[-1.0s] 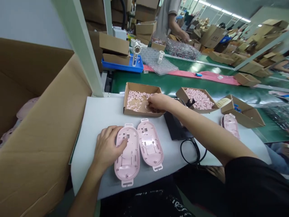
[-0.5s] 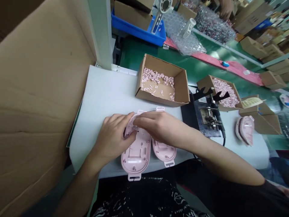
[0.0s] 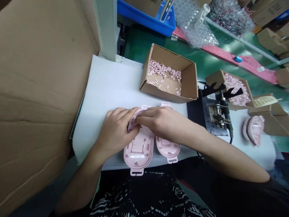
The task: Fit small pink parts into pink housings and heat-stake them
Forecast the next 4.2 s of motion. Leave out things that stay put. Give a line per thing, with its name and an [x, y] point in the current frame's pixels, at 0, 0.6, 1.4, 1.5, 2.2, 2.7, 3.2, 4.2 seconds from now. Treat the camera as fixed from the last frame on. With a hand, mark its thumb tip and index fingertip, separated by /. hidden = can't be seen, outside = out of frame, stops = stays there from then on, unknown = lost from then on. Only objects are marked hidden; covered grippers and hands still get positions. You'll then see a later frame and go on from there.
pink oval housing: [139, 143] [140, 143] [141, 142] [140, 143] [144, 135] stops
pink oval housing: [168, 145] [168, 145] [168, 145] [168, 145] [168, 145] [168, 145] [174, 131] [172, 132]
left hand: [137, 124]/[140, 109] [136, 121]/[138, 114] [137, 120]/[137, 113] [136, 119]/[137, 112] [135, 116]/[133, 105] [156, 126]/[157, 114] [162, 126]/[163, 115] [163, 126]/[164, 116]
right hand: [145, 123]/[138, 126] [141, 115]/[133, 109] [145, 116]/[134, 110] [147, 111]/[137, 105] [170, 76]/[165, 77] [175, 119]/[169, 116] [177, 114]/[168, 109] [167, 111]/[163, 102]

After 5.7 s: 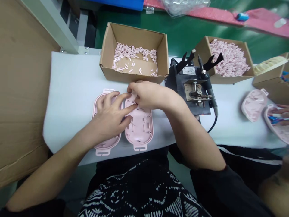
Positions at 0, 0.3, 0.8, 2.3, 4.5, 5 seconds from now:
pink oval housing: [139, 121] [140, 122] [140, 121] [139, 123] [143, 122] [144, 118]
soldering iron: [208, 85] [208, 85] [208, 85] [208, 85] hidden outside
left hand: [129, 116]/[137, 108] [129, 115]/[137, 109] [129, 115]/[135, 107] [120, 114]/[119, 92] [137, 115]/[142, 105] [138, 112]/[141, 104]
right hand: [137, 101]/[130, 95] [137, 101]/[136, 98] [138, 104]/[131, 98] [146, 106]/[141, 100] unknown

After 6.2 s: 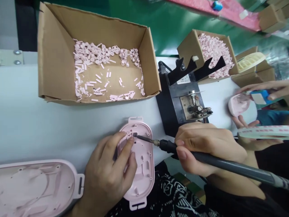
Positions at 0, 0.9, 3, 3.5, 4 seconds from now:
pink oval housing: [34, 188] [34, 188] [48, 216] [63, 206] [60, 200]
pink oval housing: [139, 163] [140, 161] [140, 155] stops
soldering iron: [208, 159] [194, 154] hidden hidden [67, 197]
left hand: [129, 150]/[133, 138] [130, 152]/[133, 138] outside/[95, 192] [60, 189]/[48, 179] [69, 185]/[69, 171]

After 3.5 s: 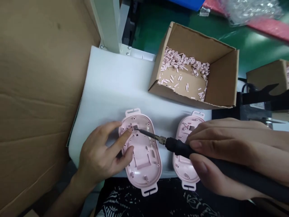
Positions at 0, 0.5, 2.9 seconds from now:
soldering iron: [208, 160] [192, 146] outside
left hand: [126, 143]/[130, 131] [130, 143]/[136, 133] [138, 172]/[150, 158]
right hand: [189, 151]/[195, 152] [185, 141]/[184, 145] outside

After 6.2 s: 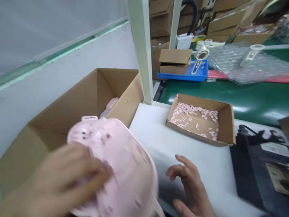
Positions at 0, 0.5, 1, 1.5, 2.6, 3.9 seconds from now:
pink oval housing: [90, 151] [167, 166] [169, 164] [165, 163] [163, 163] [164, 169]
pink oval housing: [124, 172] [198, 181] [193, 170] stops
left hand: [91, 170]/[102, 172] [169, 181]/[180, 190] [161, 162]/[167, 149] [160, 150]/[166, 144] [159, 153]/[165, 147] [158, 151]/[166, 147]
right hand: [179, 191]/[184, 167] [212, 205]/[202, 192] [227, 140]/[215, 134] [189, 106]/[189, 108] [169, 147]/[164, 141] [163, 143]/[161, 137]

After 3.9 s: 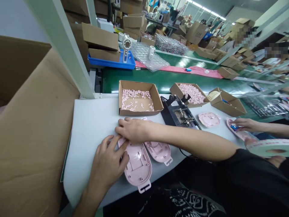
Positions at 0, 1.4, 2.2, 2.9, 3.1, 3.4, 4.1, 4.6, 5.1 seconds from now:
soldering iron: [189, 113] [189, 113] [189, 113] [189, 113] [189, 113] [189, 113] [202, 110] [213, 107] [200, 134]
pink oval housing: [135, 162] [137, 159] [122, 148] [117, 141] stops
pink oval housing: [158, 149] [158, 149] [158, 149] [159, 140] [160, 140] [159, 140] [156, 143] [157, 143] [158, 141]
left hand: [123, 149]/[129, 140] [126, 153]/[129, 141] [122, 147]/[123, 136] [148, 140]/[149, 131] [147, 140]/[150, 130] [146, 139]/[148, 129] [142, 138]/[148, 130] [141, 138]/[148, 129] [145, 141]/[149, 131]
right hand: [125, 138]/[120, 133] [131, 94]/[132, 96] [146, 109]/[143, 112] [152, 120]/[146, 118] [150, 122]/[143, 118] [149, 123]/[143, 119] [177, 113]/[174, 110] [215, 107]/[206, 104] [199, 134]/[182, 124]

